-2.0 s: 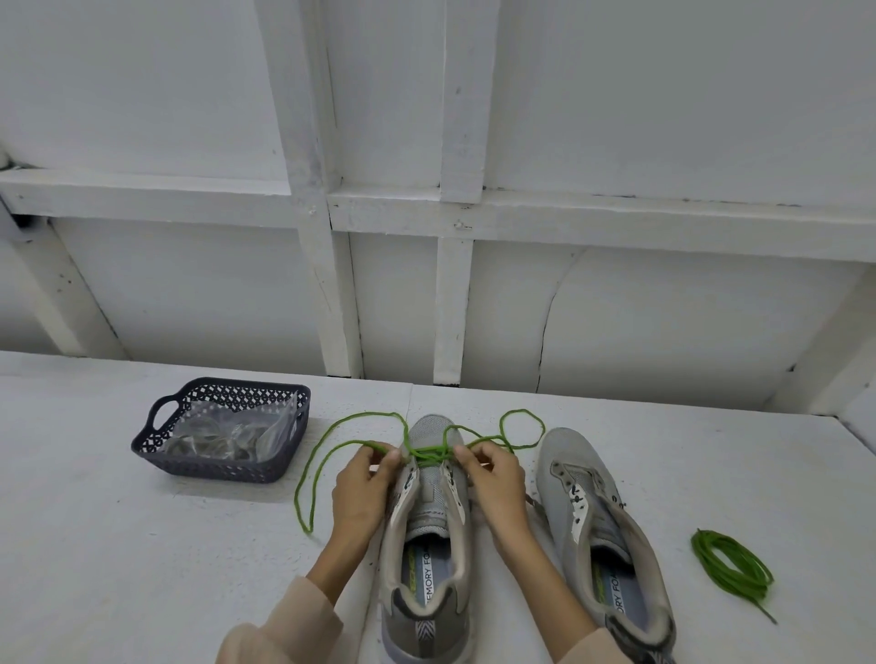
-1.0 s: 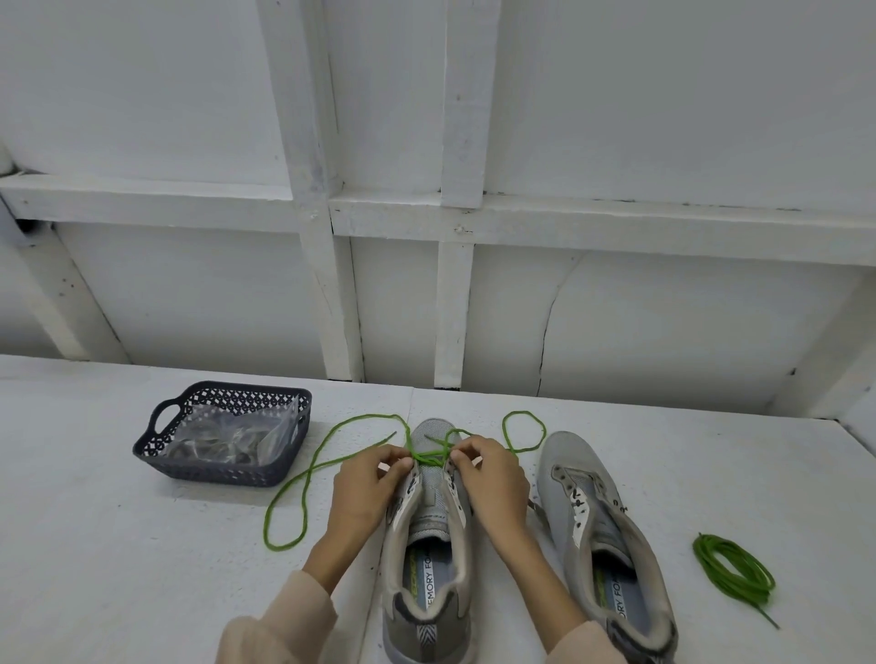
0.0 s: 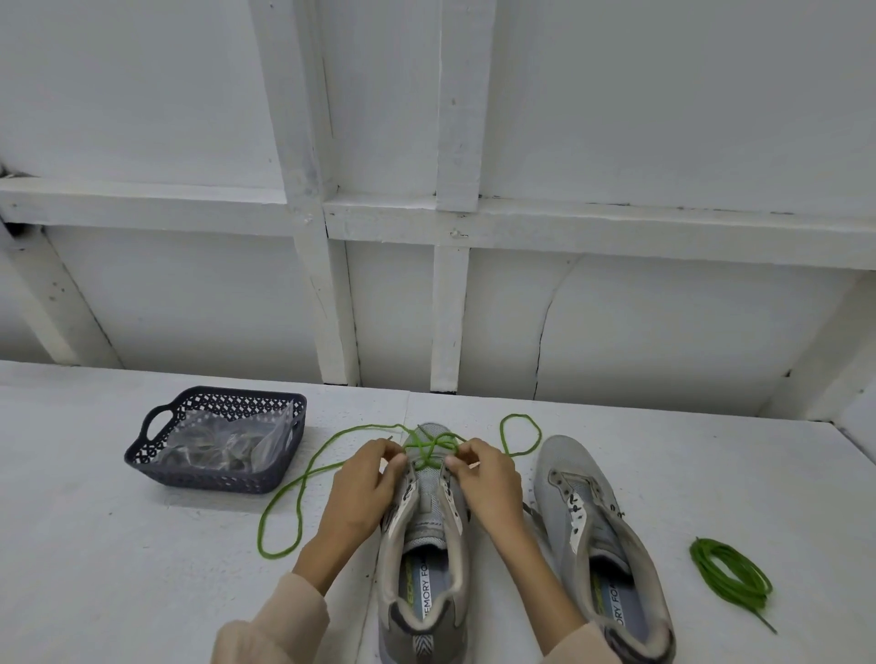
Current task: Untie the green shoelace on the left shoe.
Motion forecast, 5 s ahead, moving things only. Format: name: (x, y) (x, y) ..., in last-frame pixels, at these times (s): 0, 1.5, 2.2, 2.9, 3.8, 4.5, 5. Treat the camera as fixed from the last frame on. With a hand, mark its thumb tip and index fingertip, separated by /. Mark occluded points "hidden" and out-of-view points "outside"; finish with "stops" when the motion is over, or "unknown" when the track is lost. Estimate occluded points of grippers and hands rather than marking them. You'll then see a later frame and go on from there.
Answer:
left hand: (402, 453)/(402, 459) (409, 462)/(410, 459) (403, 461)/(403, 467) (402, 457)/(397, 468) (383, 445)/(384, 459) (385, 447)/(386, 462) (400, 455)/(399, 463)
right hand: (450, 452)/(454, 456) (444, 457)/(449, 465) (447, 455)/(455, 467) (448, 456)/(452, 463) (474, 450)/(471, 463) (477, 447)/(475, 460) (453, 454)/(458, 461)

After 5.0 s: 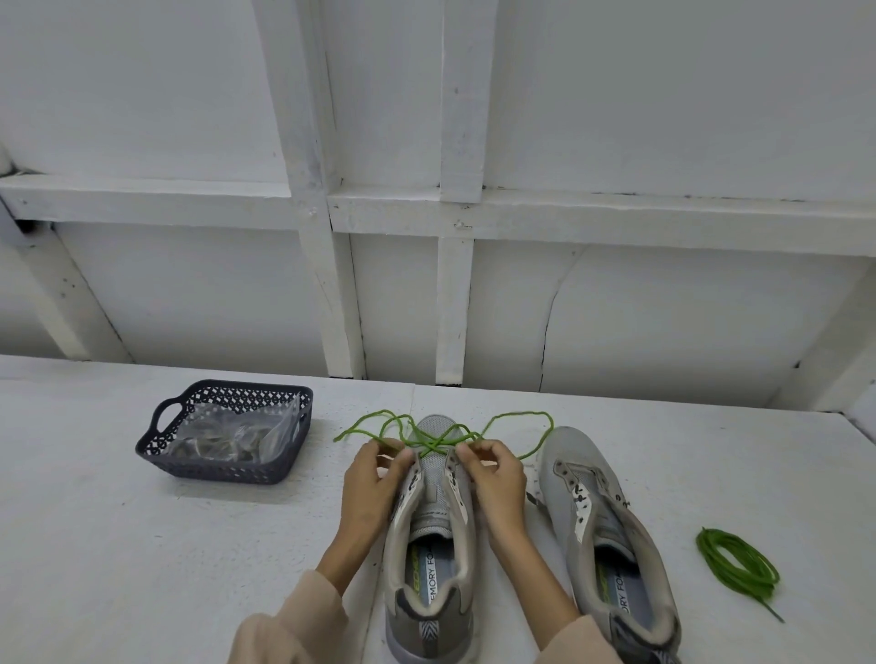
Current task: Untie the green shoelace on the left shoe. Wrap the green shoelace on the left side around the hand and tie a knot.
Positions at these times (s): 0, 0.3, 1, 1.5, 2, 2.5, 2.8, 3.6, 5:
left hand: (406, 446)/(405, 454) (405, 447)/(404, 454) (402, 444)/(401, 444) (398, 441)/(401, 448) (386, 438)/(388, 448) (400, 446)/(403, 450) (401, 446)/(403, 450) (402, 445)/(409, 454) (440, 397)/(461, 395)
right hand: (458, 445)/(464, 452) (462, 441)/(466, 449) (463, 440)/(467, 452) (462, 444)/(465, 457) (483, 438)/(480, 455) (455, 443)/(460, 456) (458, 443)/(462, 453) (460, 443)/(461, 459) (452, 429)/(464, 426)

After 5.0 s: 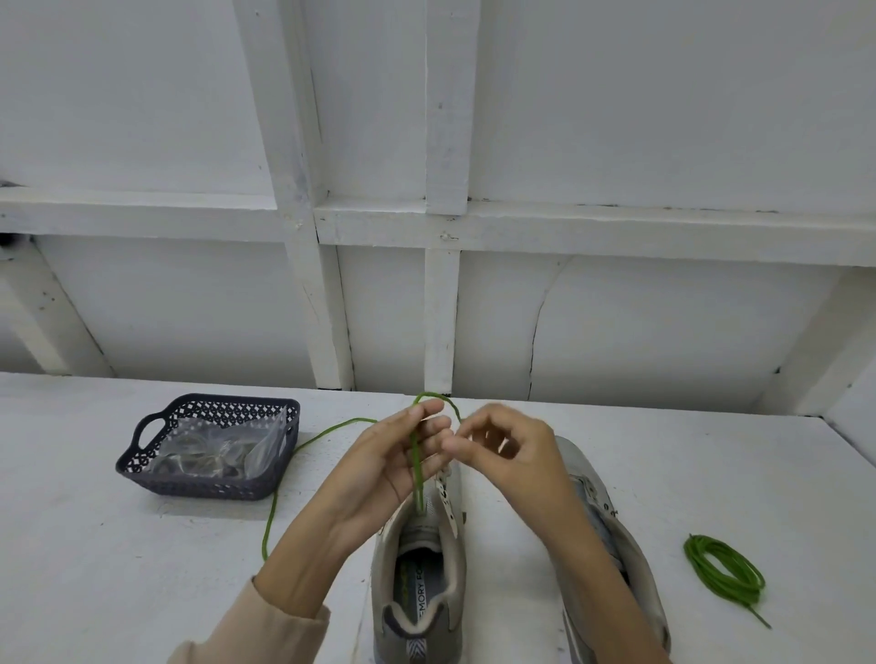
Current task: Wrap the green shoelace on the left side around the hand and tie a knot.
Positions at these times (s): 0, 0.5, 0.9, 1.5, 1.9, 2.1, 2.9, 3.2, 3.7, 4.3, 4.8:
green shoelace: (416, 449) (418, 459) (467, 453) (418, 444) (453, 466) (457, 464) (469, 475) (426, 435) (443, 464) (435, 463) (443, 473)
left hand: (426, 410)/(448, 408) (445, 416)/(475, 418) (499, 455)/(535, 472) (442, 406)/(470, 379) (486, 457)/(515, 446) (476, 445)/(519, 442) (504, 493)/(555, 468) (455, 426)/(496, 387) (450, 399)/(512, 436) (417, 372)/(518, 439) (430, 390)/(515, 456)
right hand: (439, 442)/(450, 439) (459, 409)/(439, 398) (460, 405)/(458, 396) (440, 557)/(432, 573) (466, 459)/(475, 473) (466, 415)/(472, 424) (453, 424)/(456, 426) (449, 490)/(438, 490) (463, 461)/(478, 474) (477, 470)/(471, 487) (462, 505)/(482, 513)

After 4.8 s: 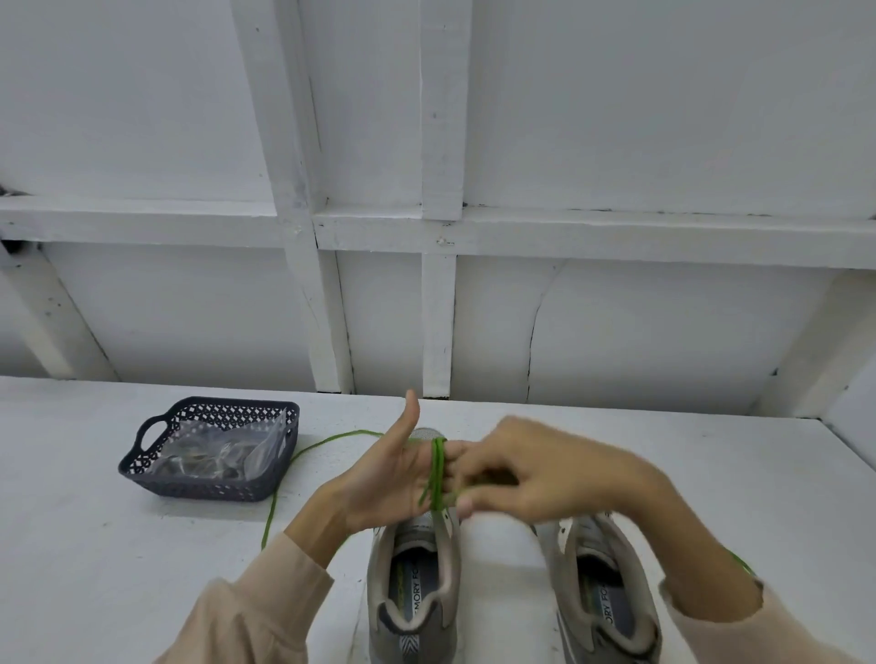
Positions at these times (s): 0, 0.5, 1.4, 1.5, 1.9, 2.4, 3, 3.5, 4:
green shoelace: (437, 472) (450, 474) (438, 446) (434, 435) (434, 460) (446, 463) (433, 460) (432, 446) (437, 459)
left hand: (424, 391)/(508, 456) (451, 396)/(519, 455) (422, 363)/(515, 411) (414, 354)/(502, 396) (423, 381)/(501, 434) (442, 379)/(527, 452) (424, 379)/(504, 445) (418, 356)/(512, 418) (440, 380)/(512, 444)
right hand: (454, 503)/(473, 511) (443, 427)/(445, 418) (452, 481)/(456, 492) (430, 505)/(427, 516) (450, 478)/(470, 481) (446, 424)/(445, 430) (460, 454)/(476, 462) (454, 482)/(464, 503) (467, 452)/(485, 466)

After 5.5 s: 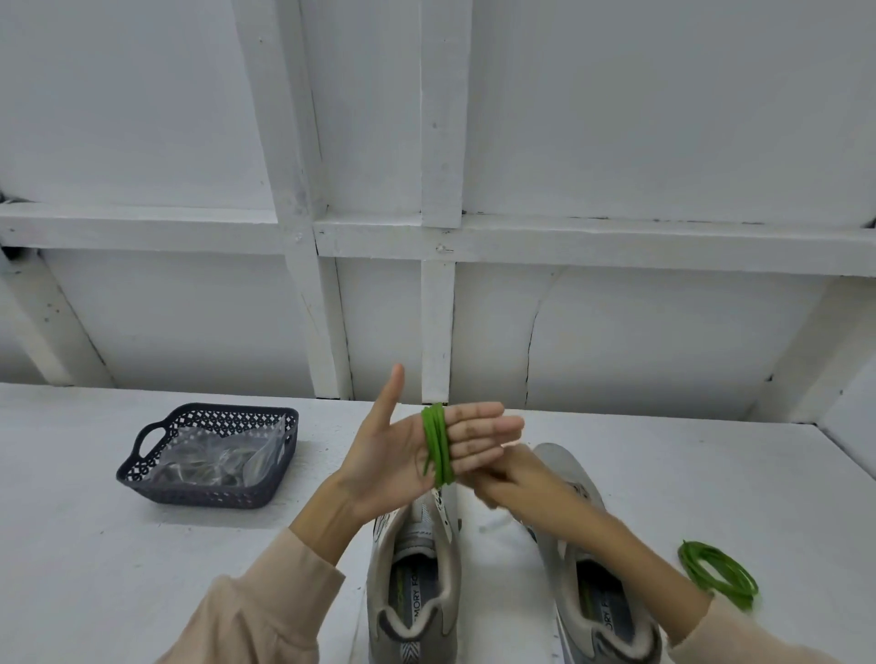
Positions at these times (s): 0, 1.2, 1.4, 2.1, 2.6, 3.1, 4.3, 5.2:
green shoelace: (437, 445) (449, 450) (430, 445) (431, 440) (440, 441) (443, 442) (455, 514) (455, 520)
right hand: (461, 482)/(469, 500) (464, 470)/(460, 479) (460, 483)/(448, 466) (473, 459)/(460, 450) (465, 452)/(473, 421) (467, 461)/(465, 443) (458, 466)/(428, 471) (465, 510)/(459, 488)

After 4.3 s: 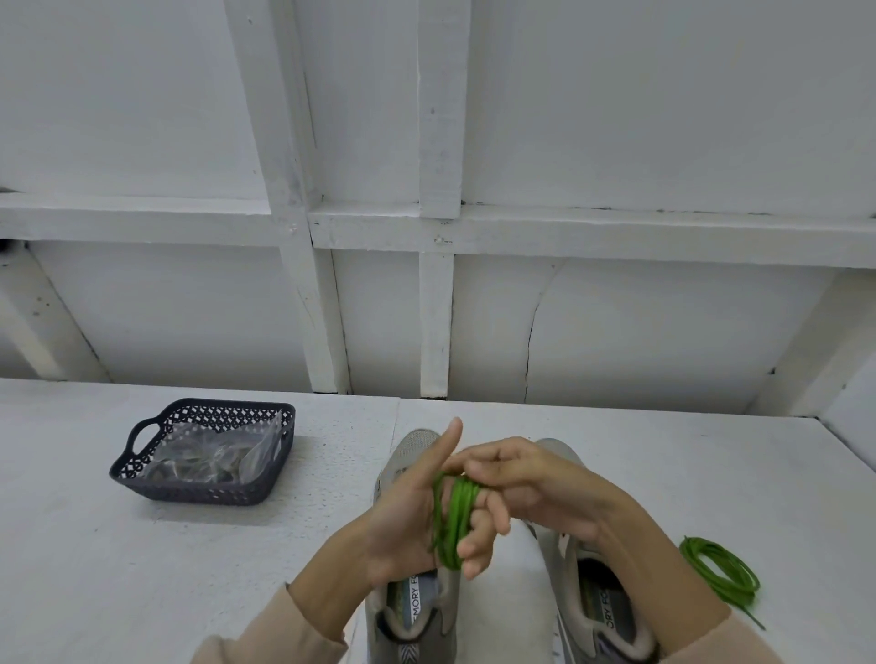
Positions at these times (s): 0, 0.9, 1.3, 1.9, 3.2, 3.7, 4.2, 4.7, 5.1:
green shoelace: (454, 520) (455, 526) (451, 500) (446, 473) (748, 596) outside outside stops
gray sneaker: (411, 582) (411, 582) (411, 582) (411, 582) (411, 582) (411, 582) (411, 582) (420, 558) (426, 548)
left hand: (464, 420)/(513, 530) (462, 428)/(490, 554) (459, 421)/(465, 527) (448, 412)/(445, 484) (723, 568)/(699, 555) (714, 613)/(707, 609) (515, 491)/(515, 449) (401, 529)/(415, 485) (701, 535)/(695, 508)
right hand: (458, 465)/(426, 470) (465, 511)/(459, 488) (456, 477)/(475, 467) (448, 463)/(449, 444) (713, 556)/(704, 558) (734, 627)/(739, 625) (614, 562)/(626, 500) (585, 573)/(578, 502) (727, 531)/(730, 505)

